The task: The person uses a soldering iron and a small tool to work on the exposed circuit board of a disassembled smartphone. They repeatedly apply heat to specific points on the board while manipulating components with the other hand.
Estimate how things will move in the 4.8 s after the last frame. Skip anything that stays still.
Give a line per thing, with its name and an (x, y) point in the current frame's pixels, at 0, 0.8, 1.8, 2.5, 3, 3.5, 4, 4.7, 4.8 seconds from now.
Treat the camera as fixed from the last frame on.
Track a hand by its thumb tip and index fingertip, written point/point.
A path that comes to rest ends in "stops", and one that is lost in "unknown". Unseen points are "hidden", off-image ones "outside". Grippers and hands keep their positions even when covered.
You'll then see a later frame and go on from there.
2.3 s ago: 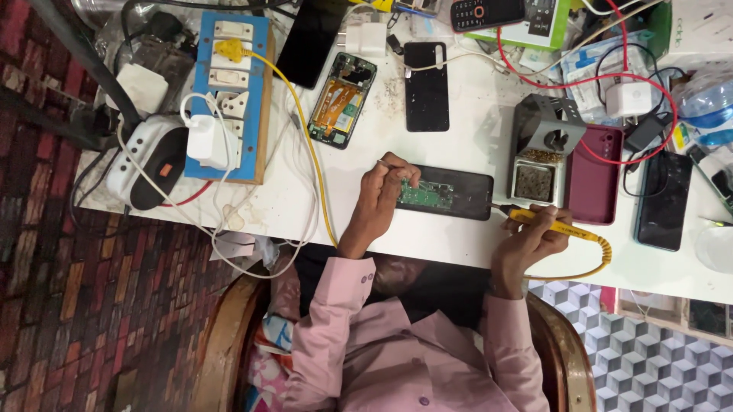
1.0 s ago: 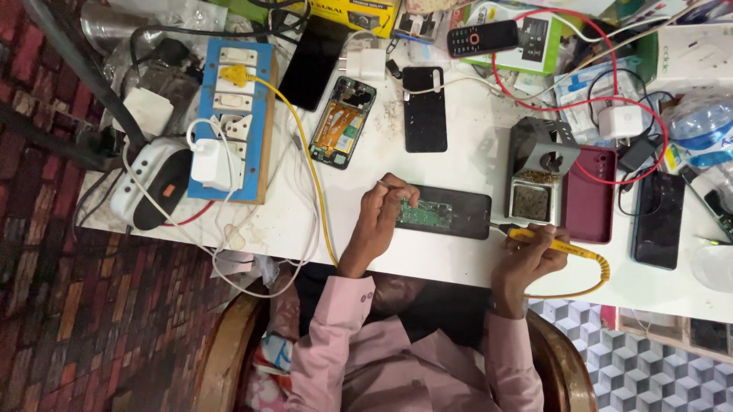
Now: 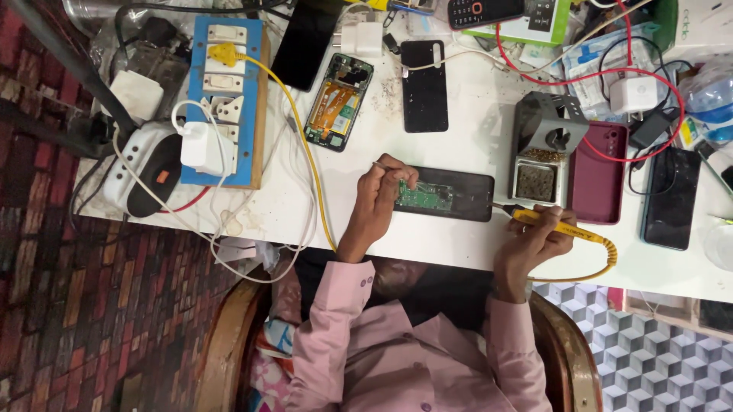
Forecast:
right hand: (560, 208)/(541, 215) (558, 209)/(537, 215) (557, 207)/(536, 212) (558, 209)/(533, 213) (557, 206)/(535, 214) (558, 208)/(536, 216) (557, 210)/(534, 217) (563, 209)/(540, 217) (574, 214)/(542, 219)

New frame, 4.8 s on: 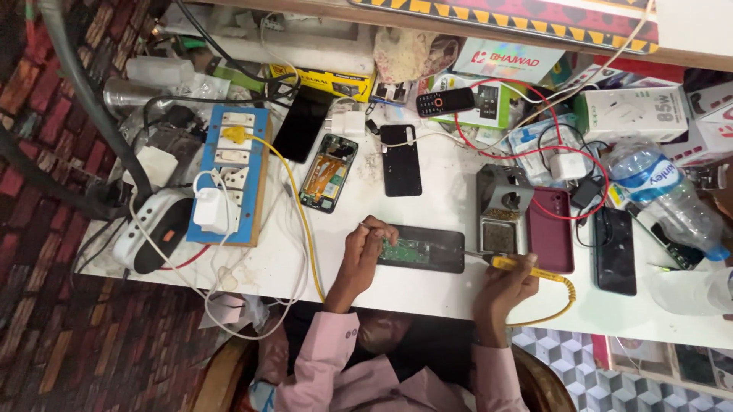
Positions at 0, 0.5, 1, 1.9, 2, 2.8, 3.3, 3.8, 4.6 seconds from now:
right hand: (533, 258)/(507, 264) (542, 262)/(512, 262) (519, 253)/(509, 266) (510, 245)/(501, 261) (510, 246)/(501, 262) (513, 244)/(502, 257) (513, 250)/(503, 262) stops

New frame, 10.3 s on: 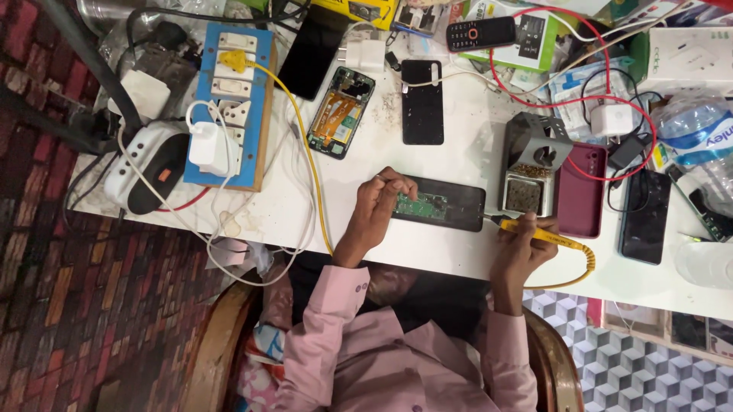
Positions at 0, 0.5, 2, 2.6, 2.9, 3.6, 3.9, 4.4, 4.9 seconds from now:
yellow soldering iron: (512, 224) (519, 226) (518, 223) (535, 222) (549, 223) (527, 221) (522, 220) stops
right hand: (533, 212)/(526, 227) (541, 214)/(536, 230) (540, 212)/(531, 227) (562, 223)/(548, 230) (577, 231)/(554, 219) (552, 216)/(541, 219) (548, 214)/(537, 216) stops

